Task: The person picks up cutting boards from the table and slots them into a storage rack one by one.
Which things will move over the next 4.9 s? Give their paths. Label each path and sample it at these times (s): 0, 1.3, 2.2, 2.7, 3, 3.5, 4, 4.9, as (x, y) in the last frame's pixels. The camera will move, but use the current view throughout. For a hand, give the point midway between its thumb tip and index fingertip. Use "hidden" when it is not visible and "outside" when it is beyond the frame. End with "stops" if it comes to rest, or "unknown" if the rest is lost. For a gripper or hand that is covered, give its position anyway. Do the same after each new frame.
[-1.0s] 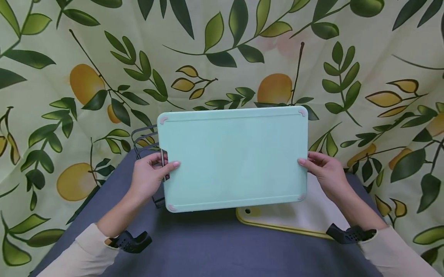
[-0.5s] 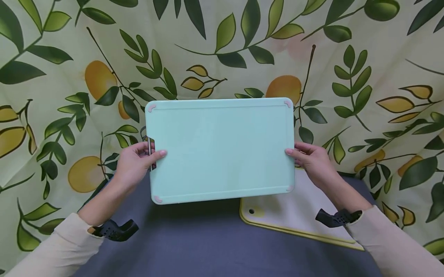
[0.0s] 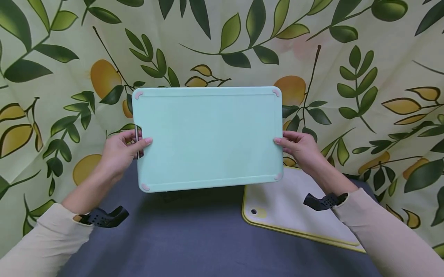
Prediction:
mint green cutting board: (210, 138) (186, 108) (167, 89) (163, 81) (162, 79) (162, 81) (164, 84) (167, 97)
left hand: (148, 138) (131, 111) (110, 95) (106, 85) (107, 84) (107, 88) (110, 91) (116, 103)
right hand: (279, 137) (254, 105) (236, 86) (232, 80) (232, 77) (231, 79) (230, 82) (229, 93)

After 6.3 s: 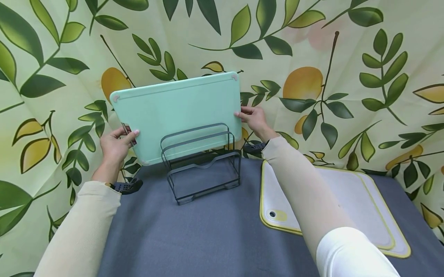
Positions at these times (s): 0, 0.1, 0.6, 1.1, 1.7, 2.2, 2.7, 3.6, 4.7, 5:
mint green cutting board: (182, 119) (183, 120) (185, 123) (186, 127) (188, 131) stops
left hand: (135, 129) (135, 130) (138, 132) (141, 136) (144, 141) (146, 142) (144, 143) (159, 133) (257, 183) (263, 186)
right hand: (238, 110) (238, 110) (239, 113) (239, 117) (240, 122) (241, 124) (247, 126) (276, 145) (356, 189) (361, 190)

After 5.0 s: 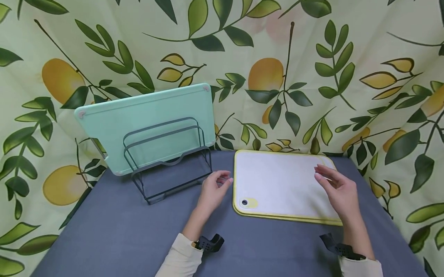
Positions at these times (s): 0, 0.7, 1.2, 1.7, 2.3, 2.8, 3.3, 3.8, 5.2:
right hand: (320, 173) (343, 186) (342, 190) (347, 190) (348, 191) (343, 191) (340, 190) (341, 190) (347, 192)

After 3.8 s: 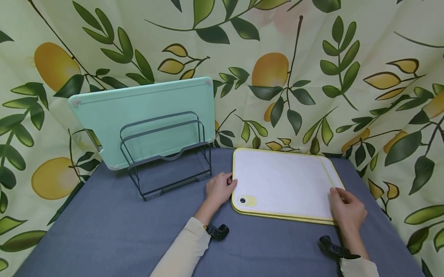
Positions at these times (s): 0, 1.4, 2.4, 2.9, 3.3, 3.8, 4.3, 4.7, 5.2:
left hand: (238, 181) (236, 173) (236, 173) (234, 173) (235, 171) stops

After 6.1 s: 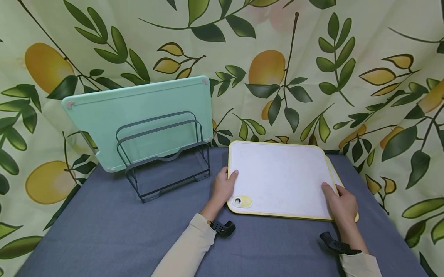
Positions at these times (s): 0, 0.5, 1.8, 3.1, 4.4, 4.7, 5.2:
white cutting board with yellow rim: (280, 178) (279, 178) (279, 176) (279, 171) (270, 163) (267, 161) (267, 159)
left hand: (236, 170) (235, 171) (233, 165) (231, 160) (218, 153) (214, 152) (211, 151)
right hand: (337, 185) (338, 185) (339, 185) (338, 179) (333, 176) (331, 175) (332, 171)

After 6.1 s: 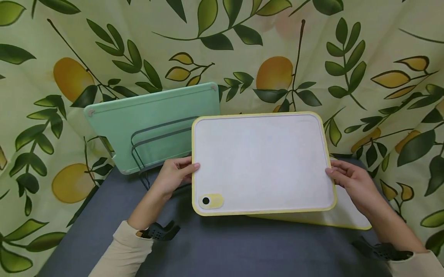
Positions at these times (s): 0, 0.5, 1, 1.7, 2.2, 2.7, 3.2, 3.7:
white cutting board with yellow rim: (261, 162) (250, 165) (231, 159) (201, 140) (192, 127) (176, 113) (164, 103) (155, 90)
left hand: (201, 162) (188, 169) (168, 165) (134, 148) (123, 136) (111, 122) (97, 114) (92, 102)
right hand: (331, 167) (321, 164) (301, 157) (276, 138) (266, 124) (255, 110) (242, 98) (235, 87)

